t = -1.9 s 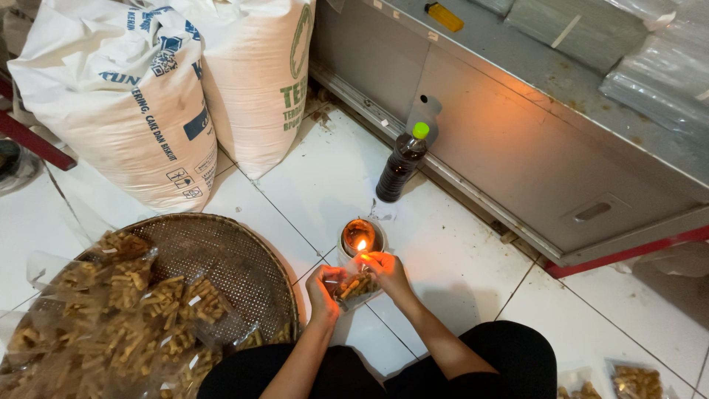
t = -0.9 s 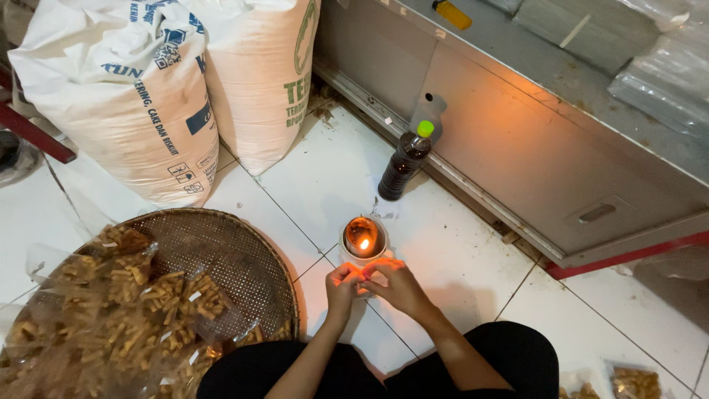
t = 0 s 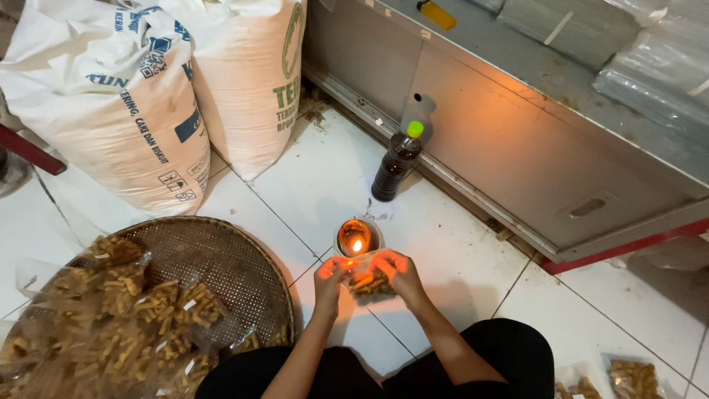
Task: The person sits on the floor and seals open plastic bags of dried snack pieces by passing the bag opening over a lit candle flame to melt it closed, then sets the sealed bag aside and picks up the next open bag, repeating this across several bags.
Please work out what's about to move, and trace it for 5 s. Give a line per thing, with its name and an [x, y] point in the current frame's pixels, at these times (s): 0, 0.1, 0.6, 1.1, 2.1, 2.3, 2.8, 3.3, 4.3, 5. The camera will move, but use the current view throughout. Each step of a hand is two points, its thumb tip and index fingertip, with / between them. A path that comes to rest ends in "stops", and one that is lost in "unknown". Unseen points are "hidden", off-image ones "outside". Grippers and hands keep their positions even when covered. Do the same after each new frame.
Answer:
left hand: [346, 260]/[352, 261] [355, 259]/[356, 259] [354, 257]/[356, 257] [354, 257]/[355, 258] [355, 259]/[357, 258] [355, 259]/[358, 258] [357, 259]/[359, 258] [358, 259]/[359, 258] [358, 260]/[362, 260] [372, 274]/[373, 274]
right hand: [376, 259]/[371, 264] [382, 253]/[377, 260] [382, 251]/[376, 256] [388, 249]/[381, 257] [393, 248]/[386, 255] [394, 247]/[387, 255] [398, 247]/[390, 255] [399, 249]/[392, 255] [400, 249]/[394, 254] [381, 270]/[384, 270]

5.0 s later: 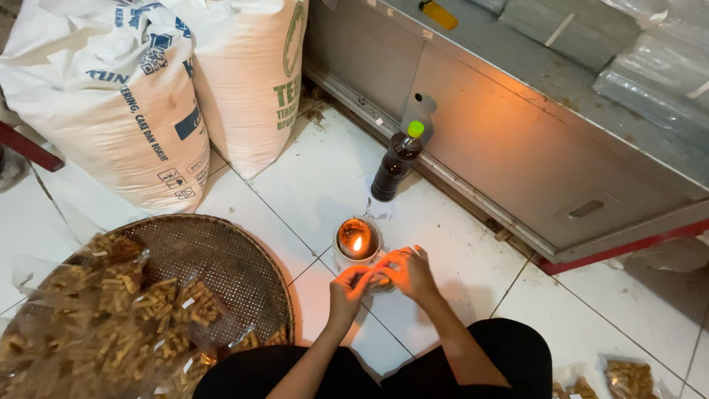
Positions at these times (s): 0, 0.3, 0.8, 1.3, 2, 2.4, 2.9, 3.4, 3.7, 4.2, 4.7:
clear plastic bag of snack sticks: [378, 278] [385, 290] [485, 261] [518, 297] [584, 371] stops
clear plastic bag of snack sticks: [199, 305] [199, 305] [199, 305] [200, 294] [229, 255] [283, 274] [378, 277] [374, 280] [372, 325] [377, 305] [367, 298]
left hand: [370, 273]/[372, 273] [366, 277]/[366, 277] [227, 259]/[190, 254] [231, 295]/[175, 284] [228, 245]/[197, 235] [268, 253]/[239, 228] [390, 319]/[364, 276] [381, 309]/[377, 273] [365, 326]/[381, 303] [358, 287]/[392, 284] [361, 279]/[363, 276]
right hand: [380, 269]/[383, 269] [409, 285]/[415, 283] [529, 260]/[525, 258] [627, 352]/[623, 346] [508, 257]/[508, 252] [332, 307]/[353, 249] [371, 288]/[377, 267] [384, 296]/[394, 263] [395, 287]/[377, 272] [390, 294]/[394, 288] [391, 271]/[378, 276]

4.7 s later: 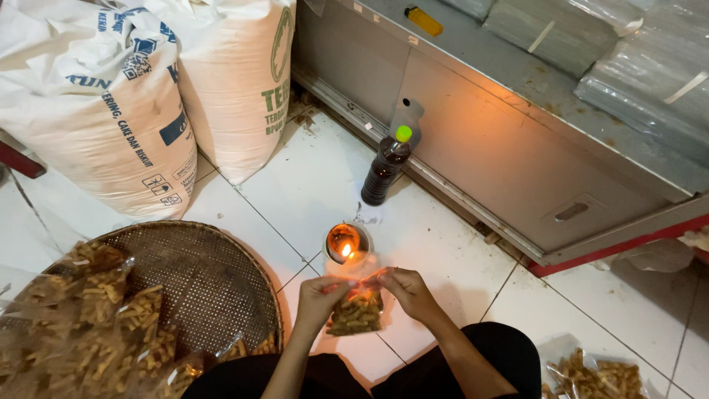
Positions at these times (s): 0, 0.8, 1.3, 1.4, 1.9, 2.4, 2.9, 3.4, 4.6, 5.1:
clear plastic bag of snack sticks: [357, 304] [368, 318] [364, 313] [365, 315] [365, 314] [357, 301] [354, 293] [353, 291] [348, 287] [344, 286]
left hand: [352, 284]/[354, 281] [334, 276]/[348, 274] [348, 276]/[331, 272] [349, 277]/[335, 263] [350, 273]/[350, 273] [349, 271]/[350, 270] [345, 263]/[345, 261] [341, 264]/[342, 261] [331, 269]/[334, 267] [326, 271]/[328, 275]
right hand: [382, 276]/[369, 281] [392, 269]/[384, 272] [385, 268]/[378, 276] [384, 267]/[378, 276] [386, 267]/[375, 264] [356, 267]/[355, 266] [354, 262]/[358, 262] [352, 260]/[358, 260] [353, 260]/[349, 259] [354, 259]/[345, 262]

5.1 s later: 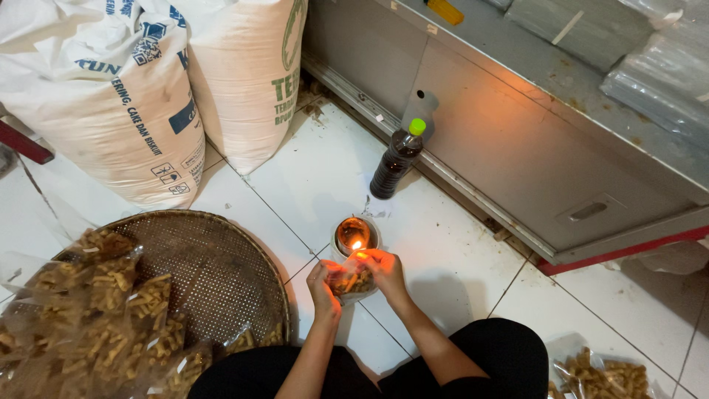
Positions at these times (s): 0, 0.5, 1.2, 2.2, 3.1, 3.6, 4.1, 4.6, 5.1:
clear plastic bag of snack sticks: [351, 279] [351, 281] [349, 284] [366, 277] [369, 271] [369, 269] [369, 269] stops
left hand: [333, 263]/[335, 268] [330, 269]/[332, 273] [332, 265]/[336, 271] [354, 266]/[355, 266] [353, 257]/[353, 258] stops
right hand: [361, 252]/[352, 255] [357, 252]/[351, 258] [365, 276]/[371, 257] [394, 254]/[394, 252] [375, 250]/[372, 252] [376, 247]/[373, 248] [382, 244]/[380, 246] [387, 244]/[384, 248] [394, 244]/[390, 249]

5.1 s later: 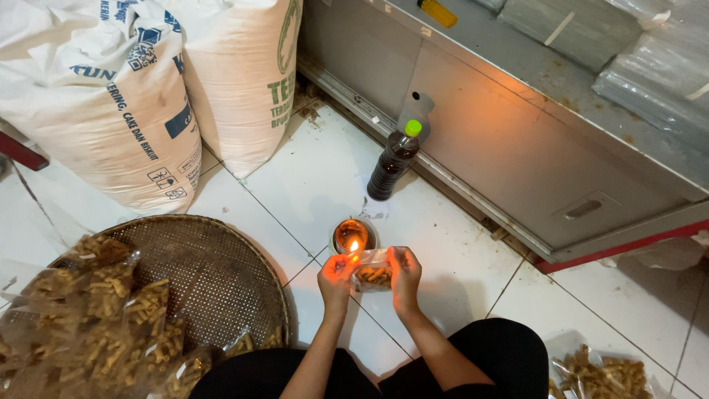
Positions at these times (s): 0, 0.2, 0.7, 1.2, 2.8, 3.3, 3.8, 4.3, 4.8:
clear plastic bag of snack sticks: [373, 270] [375, 270] [376, 270] [377, 269] [444, 300] hidden hidden hidden hidden
clear plastic bag of snack sticks: [147, 304] [147, 304] [147, 304] [147, 304] [147, 304] [147, 304] [165, 317] [336, 318] [361, 318]
left hand: [354, 256]/[353, 257] [354, 257]/[355, 256] [355, 258]/[355, 258] [354, 258]/[353, 259] [314, 261]/[303, 247] [170, 323]/[144, 303] [181, 315]/[142, 280] [327, 317]/[336, 287] [376, 319]/[352, 279]
right hand: [392, 245]/[388, 250] [395, 245]/[391, 251] [400, 247]/[395, 254] [401, 247]/[396, 253] [471, 298]/[466, 283] unknown

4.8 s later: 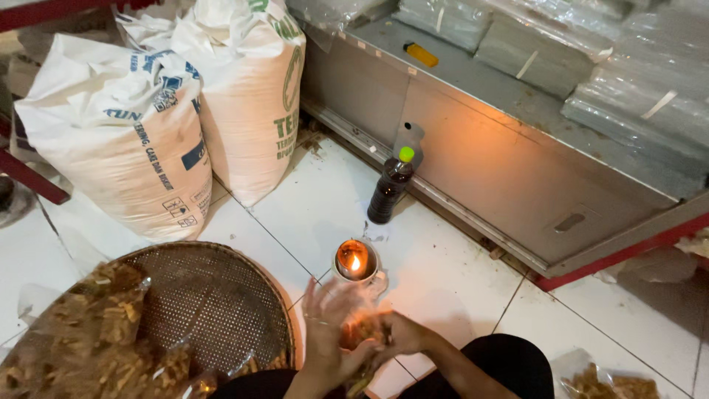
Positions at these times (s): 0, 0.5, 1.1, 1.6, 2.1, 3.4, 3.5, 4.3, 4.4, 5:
clear plastic bag of snack sticks: [363, 338] [365, 303] [389, 353] [372, 304] [361, 308] [367, 318] [368, 324] [369, 298] [370, 302] [367, 304]
left hand: [379, 339]/[353, 298] [375, 343]/[339, 279] [371, 367]/[390, 329] [372, 336]/[369, 303] [370, 325]/[365, 302] [366, 313]/[365, 304] [366, 314]/[365, 305] [351, 296]/[354, 287] [346, 297]/[355, 289] [364, 293]/[349, 273]
right hand: [375, 364]/[357, 336] [387, 321]/[387, 303] [389, 376]/[361, 355] [374, 327]/[377, 290] [366, 320]/[369, 304] [381, 298]/[373, 296] [378, 301]/[371, 301] [383, 279]/[372, 277] [385, 285]/[373, 283] [381, 289]/[366, 287]

